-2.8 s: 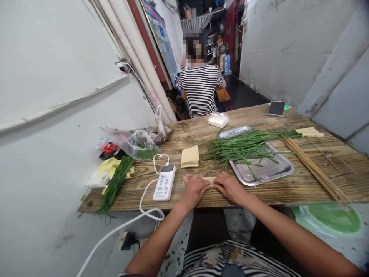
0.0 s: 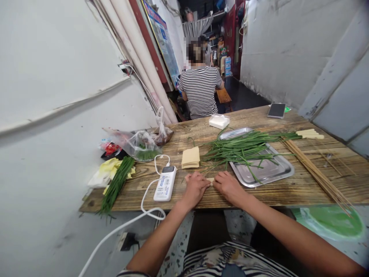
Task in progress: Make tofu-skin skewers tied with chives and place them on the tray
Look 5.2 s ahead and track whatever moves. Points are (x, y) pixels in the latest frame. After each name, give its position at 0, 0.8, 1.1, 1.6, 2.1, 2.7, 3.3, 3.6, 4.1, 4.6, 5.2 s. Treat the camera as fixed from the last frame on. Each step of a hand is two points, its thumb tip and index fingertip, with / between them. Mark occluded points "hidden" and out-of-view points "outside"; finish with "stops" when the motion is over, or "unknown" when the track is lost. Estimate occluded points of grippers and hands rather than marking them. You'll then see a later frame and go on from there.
left hand: (209, 184)/(212, 185) (208, 183)/(209, 183) (210, 187)/(212, 180) (210, 183)/(213, 181) (207, 182)/(214, 180) (215, 193)/(217, 180) (214, 194)/(217, 181) (214, 193)/(217, 181) (214, 194)/(217, 180) (214, 192)/(217, 179) (213, 188)/(218, 178)
right hand: (214, 186)/(214, 187) (213, 186)/(211, 185) (213, 184)/(212, 183) (263, 172)/(258, 167) (234, 191)/(227, 183) (217, 190)/(211, 181) (335, 181)/(336, 189) (337, 183)/(336, 190) outside/(358, 205) (319, 252)/(307, 221) (252, 234)/(238, 216)

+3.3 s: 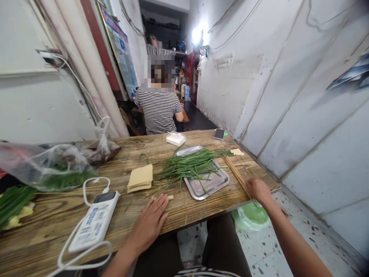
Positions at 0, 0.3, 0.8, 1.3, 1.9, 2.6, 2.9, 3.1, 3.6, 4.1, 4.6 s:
bamboo skewer: hidden hidden hidden hidden (188, 226) (186, 226) (186, 226) (186, 227) (183, 227) (182, 230) (178, 226)
left hand: (167, 214)/(171, 198) (166, 214)/(171, 199) (167, 215)/(171, 198) (167, 212)/(170, 197) (166, 208)/(172, 196) (165, 205)/(172, 196) (166, 204)/(172, 196) (165, 204)/(173, 196) (164, 203)/(173, 195) stops
right hand: (249, 182)/(251, 188) (250, 183)/(251, 188) (265, 195)/(259, 196) (243, 238)/(236, 216) (201, 246)/(189, 231) (195, 243)/(185, 229) (195, 243)/(184, 228) (192, 243)/(184, 228) (189, 241)/(181, 225) (186, 237)/(180, 235) (181, 231)/(177, 235)

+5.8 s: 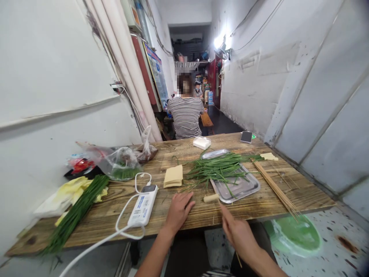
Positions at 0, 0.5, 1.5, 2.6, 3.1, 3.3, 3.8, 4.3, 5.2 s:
tofu-skin roll with chives: (211, 198) (244, 180) stops
bamboo skewer: (227, 225) (262, 205) (258, 198) stops
square tofu-skin sheet: hidden hidden (174, 172) (173, 173) (173, 173) (173, 173) (183, 195) (190, 206) (191, 205)
left hand: (194, 201)/(195, 193) (190, 200)/(194, 194) (170, 179)/(172, 177) (167, 181)/(172, 176) (169, 181)/(172, 177) (167, 180)/(170, 174) (177, 205)/(180, 194) (188, 219)/(189, 207) (188, 218)/(186, 196)
right hand: (226, 218)/(220, 204) (261, 190)/(263, 187) (177, 177)/(177, 179) (178, 178)/(177, 179) (178, 176)/(178, 179) (178, 173)/(178, 176) (188, 199)/(185, 202) (199, 223)/(193, 221) (235, 160)/(235, 159)

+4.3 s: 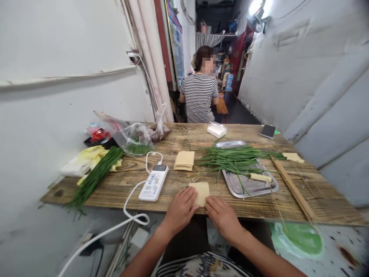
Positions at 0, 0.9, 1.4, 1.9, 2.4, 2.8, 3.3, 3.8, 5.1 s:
small bunch of green chives: hidden hidden hidden hidden hidden hidden (266, 132) (265, 148) (240, 174)
left hand: (197, 205)/(199, 194) (197, 204)/(197, 183) (196, 205)/(196, 184) (231, 162)/(235, 151) (248, 149)/(246, 151) (247, 148)/(244, 148) (240, 151)/(239, 149) (268, 148)/(263, 152) (271, 165)/(262, 169)
right hand: (207, 212)/(201, 208) (252, 156)/(252, 154) (251, 153)/(250, 152) (251, 151)/(246, 150) (254, 151)/(249, 150) (260, 152)/(254, 150) (303, 136)/(295, 132) (270, 151)/(261, 148) (266, 161)/(264, 161)

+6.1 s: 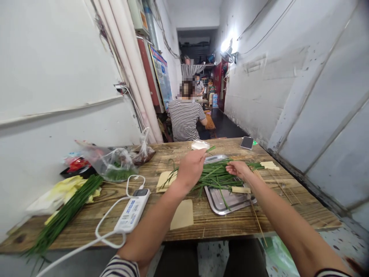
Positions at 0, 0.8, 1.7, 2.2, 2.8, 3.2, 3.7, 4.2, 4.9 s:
small bunch of green chives: (188, 165) (194, 164) (197, 216) (175, 235) (168, 236) (191, 225) (175, 248) (178, 218) (163, 220)
left hand: (206, 153)/(209, 153) (206, 159)/(206, 169) (224, 192)/(217, 201) (213, 214)/(204, 219) (204, 212)/(199, 220) (200, 225)/(205, 222) (193, 263)/(200, 252) (186, 217)/(194, 211) (177, 213)/(180, 216)
right hand: (227, 163)/(228, 164) (230, 158)/(228, 160) (229, 191)/(225, 175) (214, 211)/(207, 205) (202, 211)/(204, 216) (208, 232)/(198, 223) (208, 261)/(195, 260) (190, 210)/(191, 208) (182, 216)/(175, 213)

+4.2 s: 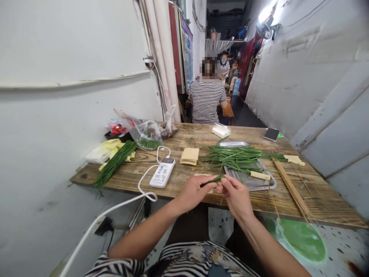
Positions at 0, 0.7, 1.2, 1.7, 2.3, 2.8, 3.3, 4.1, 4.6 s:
small bunch of green chives: (208, 182) (190, 184) (192, 189) (202, 186) (203, 187) (204, 188) (204, 189) (204, 189) hidden
left hand: (217, 182)/(222, 180) (202, 181)/(203, 184) (199, 190)/(204, 190) (200, 189)/(204, 189) (202, 188)/(204, 190) (203, 190)/(205, 191) (203, 189)/(205, 191) (203, 193)/(203, 194) unknown
right hand: (221, 178)/(219, 178) (207, 184)/(200, 181) (207, 187)/(203, 186) (217, 190)/(212, 187) (210, 188)/(209, 191) (210, 192)/(207, 189) (208, 194)/(207, 194) (209, 193)/(209, 195) (213, 188)/(209, 184)

